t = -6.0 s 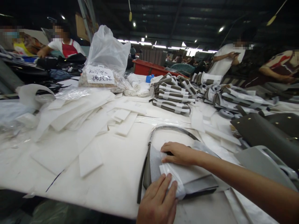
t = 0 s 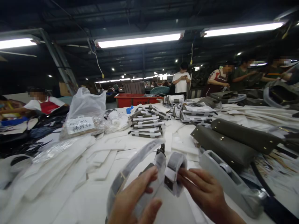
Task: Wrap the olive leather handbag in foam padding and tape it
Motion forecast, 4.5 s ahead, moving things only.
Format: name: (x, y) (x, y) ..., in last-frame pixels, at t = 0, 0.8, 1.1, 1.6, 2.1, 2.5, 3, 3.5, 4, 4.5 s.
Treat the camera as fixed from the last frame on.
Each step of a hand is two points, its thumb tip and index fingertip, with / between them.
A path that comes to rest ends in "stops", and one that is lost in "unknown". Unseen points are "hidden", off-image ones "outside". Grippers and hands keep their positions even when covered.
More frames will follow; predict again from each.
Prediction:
olive handbag wrapped in white padding: (146, 177) (146, 177) (132, 203) (133, 202) (138, 185) (133, 187) (133, 188) (131, 196) (128, 197) (129, 199)
coiled olive strap in white wrap: (174, 172) (144, 188) (136, 175) (137, 171) (132, 162) (128, 146) (132, 157) (138, 160) (134, 159) (142, 160)
thin paper strip: hidden hidden hidden hidden hidden (168, 178) (158, 172) (158, 172) (145, 168) (144, 168)
right hand: (187, 181)/(176, 174) (144, 187)/(145, 199) (134, 174)/(130, 176) (134, 169)/(130, 169) (180, 189)/(176, 190) (181, 186)/(177, 182) (165, 174)/(165, 176) (169, 177)/(166, 177) (150, 173)/(147, 174) (142, 167)/(136, 167)

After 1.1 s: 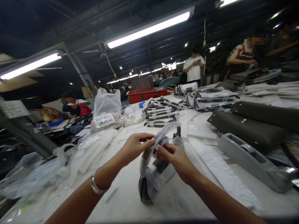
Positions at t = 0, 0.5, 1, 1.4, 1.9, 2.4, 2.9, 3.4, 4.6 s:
olive handbag wrapped in white padding: (157, 174) (162, 171) (166, 162) (163, 161) (162, 161) (158, 167) (156, 169) (157, 170) (153, 174)
coiled olive strap in white wrap: (160, 148) (160, 145) (154, 142) (149, 129) (154, 138) (160, 139) (156, 137) (163, 137) (161, 142)
thin paper strip: hidden hidden hidden (186, 158) (176, 154) (178, 148) (167, 144) (166, 141) (159, 141)
left hand: (156, 140)/(157, 137) (159, 142)/(159, 143) (147, 134)/(146, 135) (144, 125)/(143, 126) (148, 137)/(148, 138) (155, 135)/(157, 138) (154, 137)/(156, 137) (159, 139)/(161, 137) (157, 139)/(147, 128)
right hand: (159, 146)/(155, 150) (158, 143)/(154, 145) (199, 161)/(195, 163) (199, 164)/(195, 161) (183, 156)/(183, 158) (188, 152)/(185, 154) (171, 148)/(168, 150) (165, 141)/(159, 143) (165, 143)/(158, 142)

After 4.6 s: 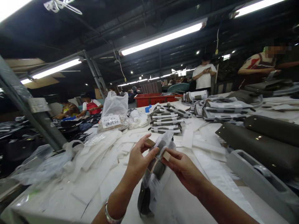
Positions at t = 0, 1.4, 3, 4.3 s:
olive handbag wrapped in white padding: (151, 184) (167, 170) hidden (153, 175)
coiled olive strap in white wrap: (161, 151) (163, 149) hidden (169, 151)
left hand: (157, 147)/(149, 134) (153, 164)/(155, 149) unknown
right hand: (165, 153)/(158, 150) (160, 154)/(160, 154) outside (167, 154)/(176, 137)

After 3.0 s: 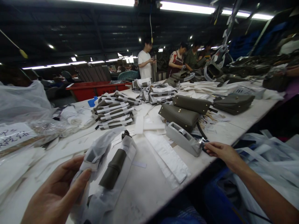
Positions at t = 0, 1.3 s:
right hand: (203, 143)/(202, 145) (102, 164)/(117, 133)

